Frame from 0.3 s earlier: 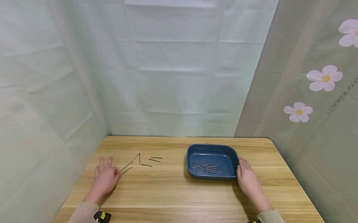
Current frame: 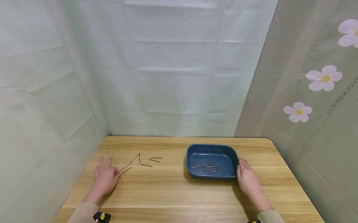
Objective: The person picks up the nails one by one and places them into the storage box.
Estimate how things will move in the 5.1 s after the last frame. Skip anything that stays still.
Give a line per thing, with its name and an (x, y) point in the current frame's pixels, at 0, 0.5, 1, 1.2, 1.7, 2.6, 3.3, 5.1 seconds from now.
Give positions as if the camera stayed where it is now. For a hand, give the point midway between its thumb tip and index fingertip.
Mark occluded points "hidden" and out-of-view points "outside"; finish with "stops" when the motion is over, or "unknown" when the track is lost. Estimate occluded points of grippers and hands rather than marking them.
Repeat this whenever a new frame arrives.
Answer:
long metal nail: (126, 170) (126, 170) (128, 170) (129, 169) (140, 165) (170, 164) (186, 164) (206, 166)
left hand: (113, 177) (113, 177) (114, 176) (117, 175) (127, 171) (158, 170) (174, 169) (195, 170)

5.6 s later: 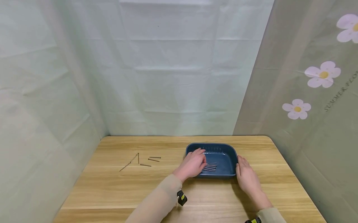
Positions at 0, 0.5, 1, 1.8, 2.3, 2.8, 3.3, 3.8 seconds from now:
left hand: (199, 165) (201, 163) (202, 160) (206, 160) (205, 162) (196, 166) (181, 169) (158, 170)

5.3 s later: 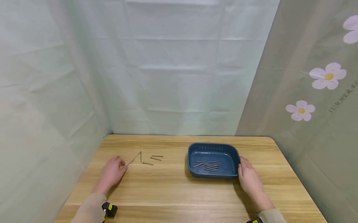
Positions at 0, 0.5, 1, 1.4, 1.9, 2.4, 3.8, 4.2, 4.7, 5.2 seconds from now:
long metal nail: (129, 164) (128, 164) (129, 164) (129, 164) (129, 164) (129, 164) (129, 164) (136, 163) (151, 160) (168, 160)
left hand: (118, 167) (118, 167) (118, 168) (117, 168) (117, 168) (117, 168) (119, 169) (125, 168) (141, 164) (158, 164)

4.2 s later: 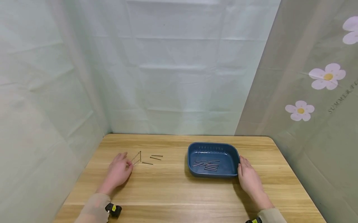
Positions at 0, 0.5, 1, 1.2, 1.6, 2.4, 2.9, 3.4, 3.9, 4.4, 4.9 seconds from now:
long metal nail: (136, 162) (151, 160) (168, 160) (176, 159) (185, 160) (206, 161) (214, 164) (218, 163) stops
left hand: (125, 167) (140, 164) (158, 163) (166, 163) (175, 163) (196, 165) (204, 165) (209, 161) stops

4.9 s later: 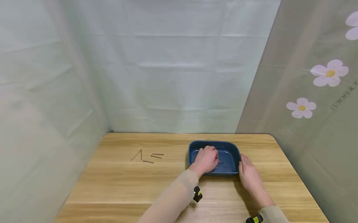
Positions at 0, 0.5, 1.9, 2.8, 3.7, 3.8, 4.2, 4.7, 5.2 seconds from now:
left hand: (211, 160) (211, 163) (170, 174) (136, 173) (126, 166) stops

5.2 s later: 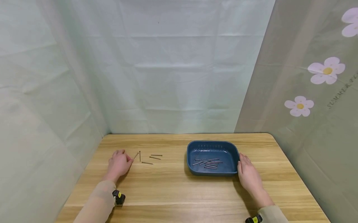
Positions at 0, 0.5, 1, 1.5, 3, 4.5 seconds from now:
long metal nail: (135, 157) (135, 157) (135, 157) (136, 157) (175, 151) (212, 157)
left hand: (124, 163) (124, 163) (125, 163) (125, 164) (165, 156) (203, 157)

